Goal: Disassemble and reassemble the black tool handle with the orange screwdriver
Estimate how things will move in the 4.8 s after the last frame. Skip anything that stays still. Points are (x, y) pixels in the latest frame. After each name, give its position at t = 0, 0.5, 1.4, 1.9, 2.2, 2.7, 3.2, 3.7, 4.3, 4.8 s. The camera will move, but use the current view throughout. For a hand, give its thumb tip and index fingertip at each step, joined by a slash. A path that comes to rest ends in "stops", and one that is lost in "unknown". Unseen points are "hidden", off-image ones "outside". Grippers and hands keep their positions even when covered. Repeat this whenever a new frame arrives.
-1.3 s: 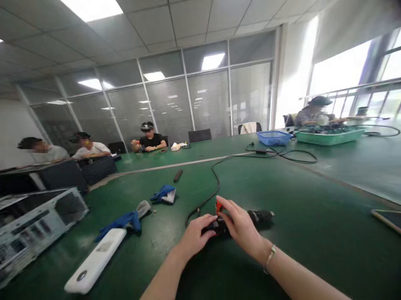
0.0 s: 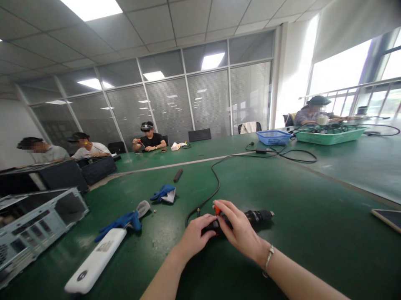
orange and black screwdriver: (217, 211) (219, 214) (219, 207) (218, 209) (218, 209) (219, 212) (196, 213) (201, 211) (198, 215) (199, 213)
black handle cover shell: (216, 223) (215, 224) (220, 224) (217, 223) (219, 223) (220, 223) (235, 219) stops
left hand: (217, 235)/(222, 222) (217, 235)/(222, 223) (217, 235)/(220, 219) (207, 237)/(209, 224) (209, 238)/(210, 224) (204, 232)/(205, 228) (202, 228)/(205, 230) stops
right hand: (222, 218)/(214, 202) (221, 217)/(214, 205) (225, 215)/(217, 199) (223, 217)/(216, 200) (223, 215)/(216, 198) (223, 218)/(223, 203) (200, 219)/(192, 203) (203, 217)/(195, 201) (202, 220)/(193, 204) (202, 219)/(193, 204)

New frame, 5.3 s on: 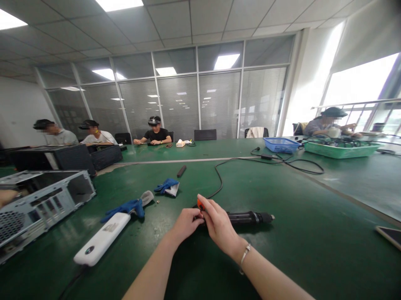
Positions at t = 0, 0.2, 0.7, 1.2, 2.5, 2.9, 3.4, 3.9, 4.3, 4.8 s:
orange and black screwdriver: (200, 206) (204, 208) (204, 207) (201, 205) (202, 206) (204, 201) (212, 255) (226, 252) (227, 243) (226, 236)
black corded electric tool body: (236, 219) (236, 219) (236, 219) (235, 219) (236, 219) (237, 217) (237, 218) (240, 217) (237, 218) (249, 205)
black handle cover shell: (235, 217) (236, 217) (236, 217) (235, 216) (235, 216) (236, 215) (230, 216) (232, 214) (230, 215) (243, 202)
left hand: (201, 220)/(202, 225) (202, 220)/(204, 223) (202, 221)/(205, 224) (202, 220)/(203, 225) (202, 220)/(204, 224) (203, 220)/(204, 223) (202, 220)/(204, 222) (204, 219)/(206, 220) (203, 219)/(206, 220) (220, 244)/(220, 228)
right hand: (206, 214)/(198, 196) (206, 212)/(199, 198) (208, 213)/(200, 198) (207, 215)/(200, 197) (206, 214)/(200, 196) (209, 211)/(206, 193) (217, 261)/(201, 252) (225, 261)/(215, 243) (246, 221)/(240, 210) (256, 209)/(252, 202)

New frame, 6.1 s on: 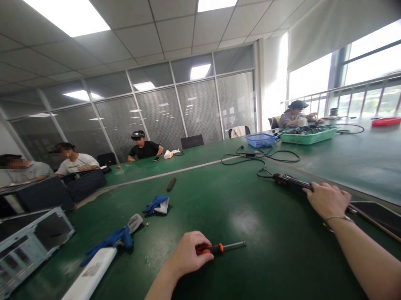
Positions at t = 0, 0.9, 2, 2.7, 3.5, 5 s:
black corded electric tool body: (304, 187) (310, 197) (310, 197) (300, 193) (224, 218) (218, 219)
black handle cover shell: (300, 182) (278, 188) (217, 235) (217, 233) (219, 237) (215, 215)
left hand: (213, 259)/(213, 253) (213, 261)/(212, 254) (201, 248)/(203, 229) (203, 248)/(204, 234) (206, 250)/(205, 233) (199, 227)/(201, 212)
right hand: (306, 188)/(310, 188) (286, 192)/(290, 189) (233, 235)/(225, 227) (300, 195)/(308, 199) (236, 217)/(232, 210) (232, 218)/(223, 208)

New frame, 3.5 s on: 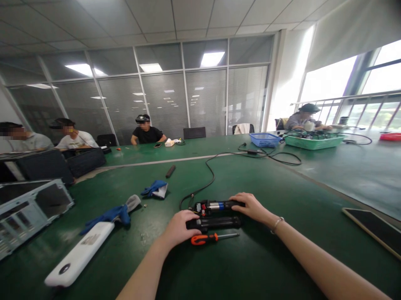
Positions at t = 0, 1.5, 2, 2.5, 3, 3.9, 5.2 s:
black corded electric tool body: (221, 207) (216, 207) (218, 213) (218, 215) (217, 214) stops
black handle cover shell: (214, 223) (212, 203) (215, 208) (216, 211) (214, 212) stops
left hand: (200, 234)/(201, 219) (196, 213)/(199, 199) (196, 219)/(199, 205) (196, 222)/(199, 208) (196, 225)/(200, 208) stops
right hand: (232, 207)/(229, 201) (229, 208)/(221, 199) (232, 212)/(225, 203) (233, 216)/(225, 205) (233, 216)/(224, 207) (232, 217)/(222, 206) (230, 219)/(223, 206)

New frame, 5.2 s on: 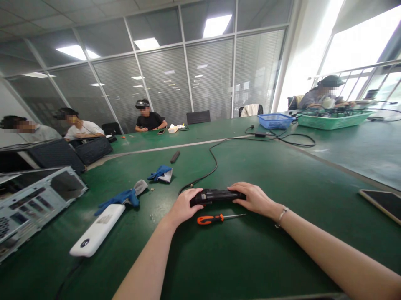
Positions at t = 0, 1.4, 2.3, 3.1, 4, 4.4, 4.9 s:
orange and black screwdriver: (221, 217) (221, 217) (221, 217) (221, 217) (220, 190) (215, 191) (211, 197)
black handle cover shell: (217, 195) (217, 192) (218, 194) (218, 195) (210, 195) (207, 197) (203, 196)
right hand: (235, 201)/(228, 190) (233, 195)/(227, 186) (233, 199)/(226, 190) (232, 200)/(227, 192) (219, 198)/(220, 176) (218, 197)/(215, 181) (210, 201)/(203, 190)

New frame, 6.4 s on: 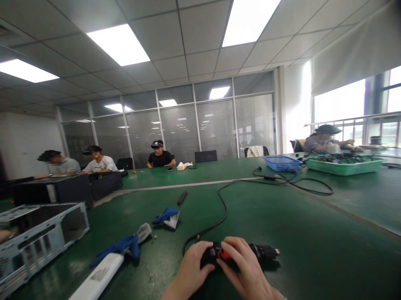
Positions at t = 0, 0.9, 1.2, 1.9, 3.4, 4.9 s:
orange and black screwdriver: (224, 255) (230, 248) (229, 247) (231, 240) (225, 225) (226, 225)
black corded electric tool body: (244, 253) (243, 261) (241, 260) (243, 260) (236, 258) (238, 258)
black handle cover shell: (215, 251) (225, 259) (224, 257) (227, 257) stops
left hand: (210, 270)/(214, 247) (218, 271)/(221, 249) (220, 272)/(223, 251) (219, 273)/(222, 249) stops
right hand: (228, 261)/(219, 244) (229, 256)/(226, 238) (229, 255)/(226, 236) (231, 254)/(234, 228) (224, 228)/(226, 207) (225, 233)/(225, 211)

